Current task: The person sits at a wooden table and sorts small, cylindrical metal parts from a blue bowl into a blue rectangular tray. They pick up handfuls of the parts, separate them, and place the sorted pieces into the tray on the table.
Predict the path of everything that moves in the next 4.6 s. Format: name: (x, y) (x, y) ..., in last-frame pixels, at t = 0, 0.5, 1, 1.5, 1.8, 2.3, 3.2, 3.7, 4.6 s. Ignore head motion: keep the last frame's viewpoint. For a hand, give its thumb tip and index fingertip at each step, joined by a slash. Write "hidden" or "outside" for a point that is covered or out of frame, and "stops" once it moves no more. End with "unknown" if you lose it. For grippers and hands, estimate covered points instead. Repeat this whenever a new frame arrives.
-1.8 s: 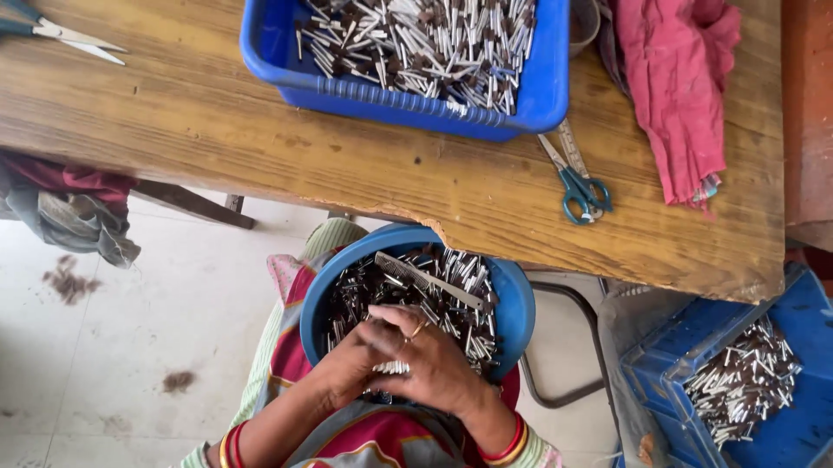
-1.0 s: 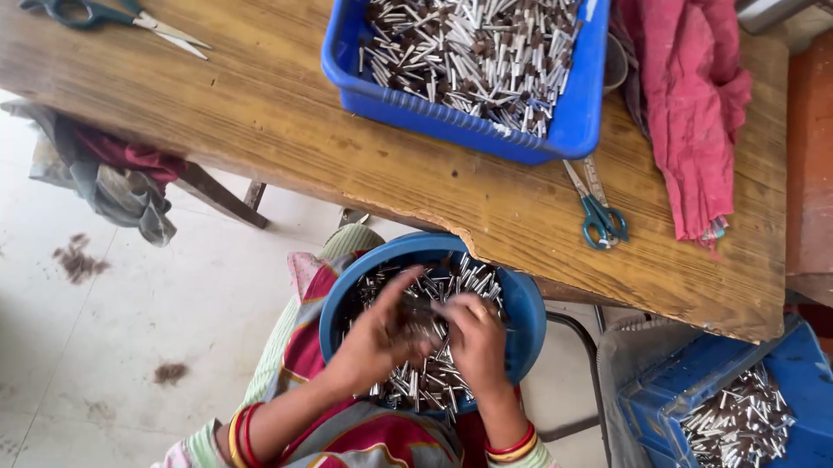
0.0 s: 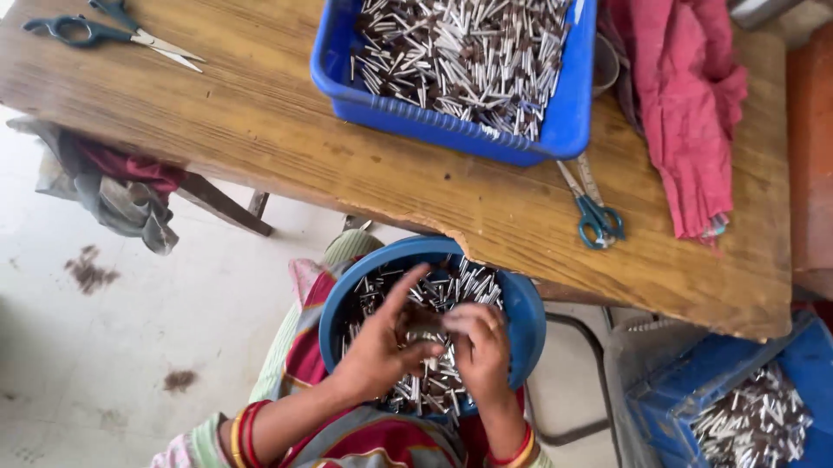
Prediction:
flat metal comb: (432, 325) (435, 336) (446, 331) (451, 310) (451, 310) (451, 310) (451, 310) (438, 315) (433, 345)
bunch of metal ferrules with brown bristles: (419, 338) (419, 330) (413, 326) (429, 371) (418, 360) (406, 376) (395, 379) (395, 355) (402, 333)
left hand: (440, 353)/(423, 266) (434, 349)/(426, 267) (426, 342)/(410, 267) (430, 350)/(443, 337) (420, 344)/(428, 334) (413, 366)/(420, 342) (401, 370)/(412, 348) (409, 341)/(416, 310) (417, 343)/(394, 266)
right hand: (452, 322)/(447, 321) (459, 328)/(454, 327) (452, 323)/(443, 310) (414, 384)/(417, 335) (389, 382)/(407, 305) (386, 396)/(392, 323) (376, 392)/(375, 323) (433, 318)/(437, 311) (441, 329)/(439, 320)

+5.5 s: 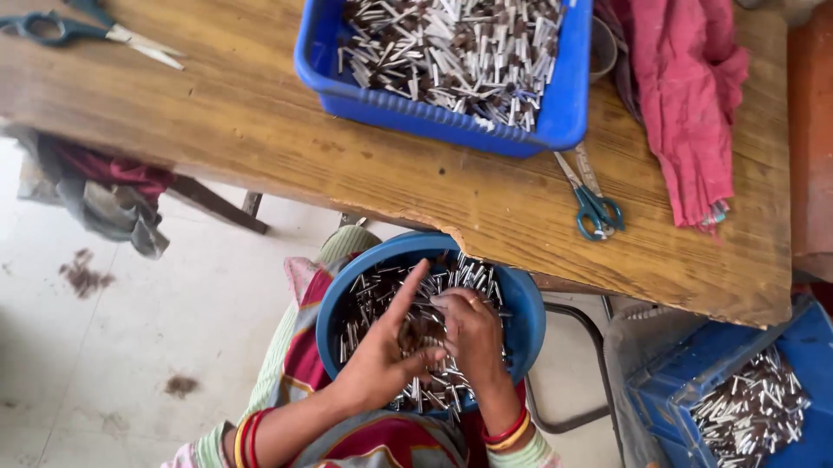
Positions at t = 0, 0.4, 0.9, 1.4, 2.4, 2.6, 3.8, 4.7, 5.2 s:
flat metal comb: (433, 309) (427, 306) (432, 312) (431, 335) (433, 304) (433, 304) (427, 319) (436, 315) (435, 327)
bunch of metal ferrules with brown bristles: (418, 338) (411, 336) (420, 338) (411, 331) (425, 366) (411, 372) (407, 341) (414, 342) (407, 339)
left hand: (438, 351)/(415, 261) (432, 354)/(419, 262) (441, 365)/(441, 276) (439, 351)/(414, 264) (429, 353)/(440, 335) (414, 360)/(422, 339) (427, 357)/(412, 271) (435, 363)/(420, 272) (424, 352)/(413, 262)
right hand: (453, 314)/(444, 308) (449, 316)/(434, 308) (446, 322)/(443, 303) (456, 324)/(447, 321) (402, 394)/(405, 341) (387, 397)/(391, 325) (453, 321)/(443, 316) (455, 315)/(450, 309) (463, 318)/(456, 317)

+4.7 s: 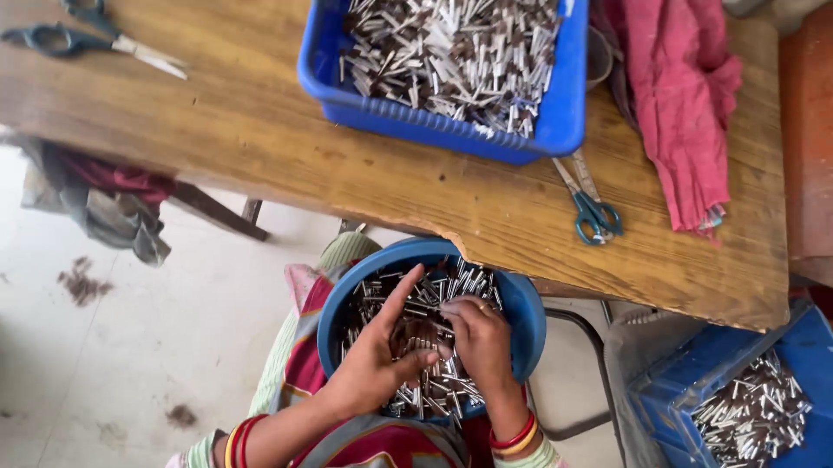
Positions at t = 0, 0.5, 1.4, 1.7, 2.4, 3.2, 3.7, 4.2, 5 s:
flat metal comb: (435, 312) (434, 324) (437, 301) (434, 305) hidden hidden (425, 309) (423, 331) (437, 337)
bunch of metal ferrules with brown bristles: (414, 339) (407, 336) (407, 338) (412, 339) (405, 340) (389, 347) (408, 342) (409, 335) (401, 323)
left hand: (435, 359)/(418, 269) (424, 349)/(412, 260) (426, 358)/(419, 264) (435, 359)/(419, 265) (423, 330)/(422, 315) (397, 332)/(399, 315) (431, 365)/(415, 271) (434, 351)/(409, 264) (430, 345)/(406, 265)
right hand: (454, 312)/(449, 306) (462, 315)/(455, 314) (459, 310)/(450, 302) (458, 309)/(453, 304) (426, 326)/(426, 300) (438, 304)/(437, 293) (450, 316)/(435, 306) (450, 317)/(442, 315) (447, 323)/(440, 317)

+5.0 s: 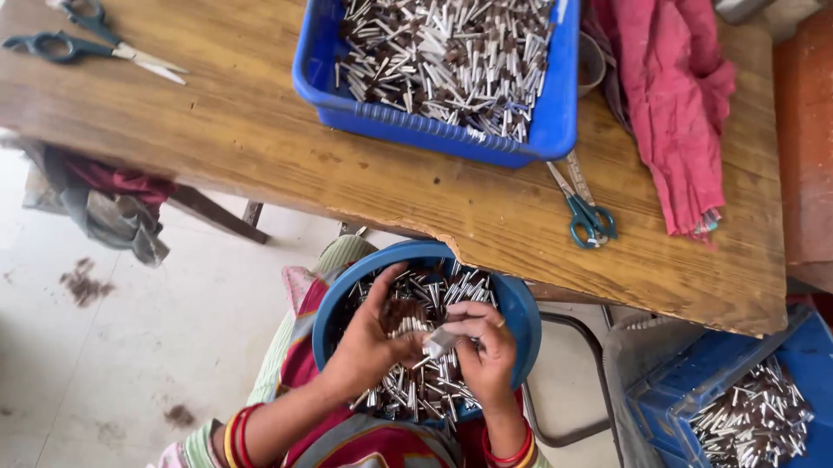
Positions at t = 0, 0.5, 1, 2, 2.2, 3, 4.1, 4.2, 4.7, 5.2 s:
flat metal comb: (440, 339) hidden hidden (422, 279) (422, 279) (422, 279) (422, 279) (422, 279) hidden hidden
bunch of metal ferrules with brown bristles: (405, 325) (536, 410) outside hidden hidden hidden hidden hidden hidden hidden
bunch of metal ferrules with brown bristles: hidden hidden hidden (410, 312) (429, 311) (412, 309) (412, 324) (408, 311) (411, 349) (413, 334)
left hand: (432, 346)/(410, 267) (519, 391)/(519, 373) (608, 427)/(628, 345) (416, 331)/(416, 312) (431, 327)/(431, 320) (424, 324)/(427, 301) (420, 336)/(422, 310) (424, 322)/(426, 303) (431, 345)/(435, 315) (419, 313)/(431, 312)
right hand: (450, 325)/(443, 319) (429, 350)/(435, 336) (388, 337)/(396, 312) (425, 329)/(436, 285) (429, 317)/(435, 295) (426, 316)/(427, 299) (419, 331)/(418, 304) (431, 323)/(428, 306) (398, 368)/(409, 296) (426, 332)/(426, 312)

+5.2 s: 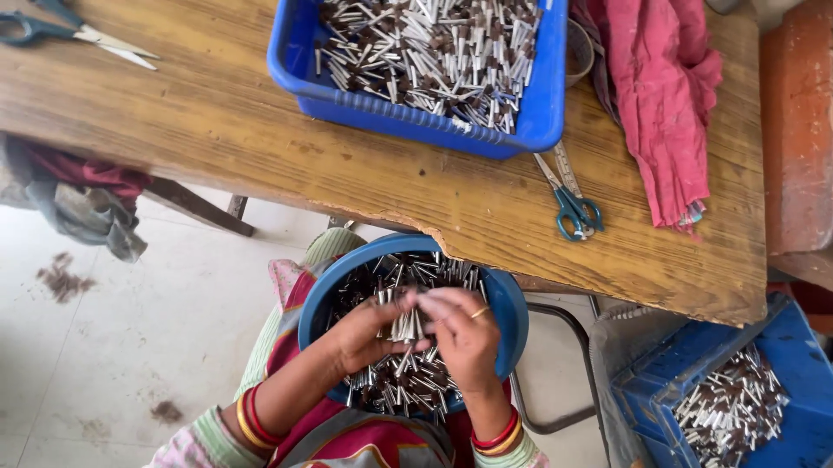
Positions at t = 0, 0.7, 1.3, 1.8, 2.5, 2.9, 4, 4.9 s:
flat metal comb: hidden hidden hidden hidden hidden (432, 308) (437, 298) (422, 328)
bunch of metal ferrules with brown bristles: (404, 321) (402, 319) (400, 320) (408, 339) (440, 304) (432, 316) (409, 352) (386, 309)
left hand: (410, 301)/(421, 300) (416, 324)/(424, 294) (413, 323)/(415, 285) (419, 351)/(426, 284) (398, 352)/(418, 332) (424, 364)/(444, 319) (422, 350)/(424, 310) (402, 312)/(403, 263)
right hand: (417, 319)/(417, 299) (413, 324)/(412, 305) (412, 324)/(406, 304) (387, 361)/(398, 306) (462, 279)/(458, 296) (449, 293)/(434, 311) (385, 382)/(393, 304) (438, 313)/(432, 305)

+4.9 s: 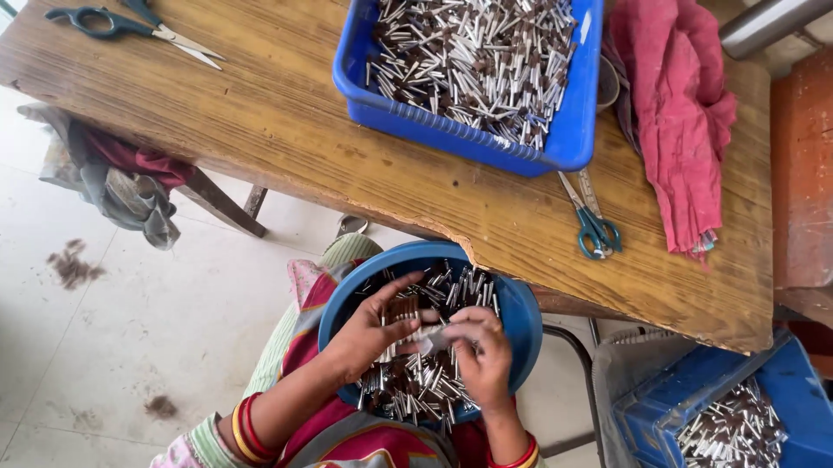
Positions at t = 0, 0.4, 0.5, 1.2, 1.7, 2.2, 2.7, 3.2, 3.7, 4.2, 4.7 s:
flat metal comb: (436, 339) (432, 328) (430, 316) (434, 307) (433, 323) (436, 341) (450, 332) (464, 323) stops
bunch of metal ferrules with brown bristles: (402, 319) (420, 341) (416, 334) (427, 334) (427, 341) (425, 333) (414, 331) (415, 356) (410, 346) (408, 364) (393, 364)
left hand: (417, 323)/(421, 275) (435, 361)/(429, 279) (432, 353)/(419, 272) (446, 358)/(443, 274) (442, 363)/(437, 276) (444, 356)/(443, 280) (429, 338)/(430, 310) (423, 354)/(428, 336) (415, 328)/(421, 306) (419, 350)/(427, 326) (404, 348)/(411, 323)
right hand: (452, 326)/(448, 317) (444, 327)/(438, 316) (439, 329)/(436, 319) (452, 321)/(444, 312) (450, 324)/(448, 317) (451, 326)/(449, 317) (427, 330)/(421, 303) (392, 396)/(414, 316) (392, 369)/(424, 294) (394, 376)/(424, 290) (420, 343)/(422, 318)

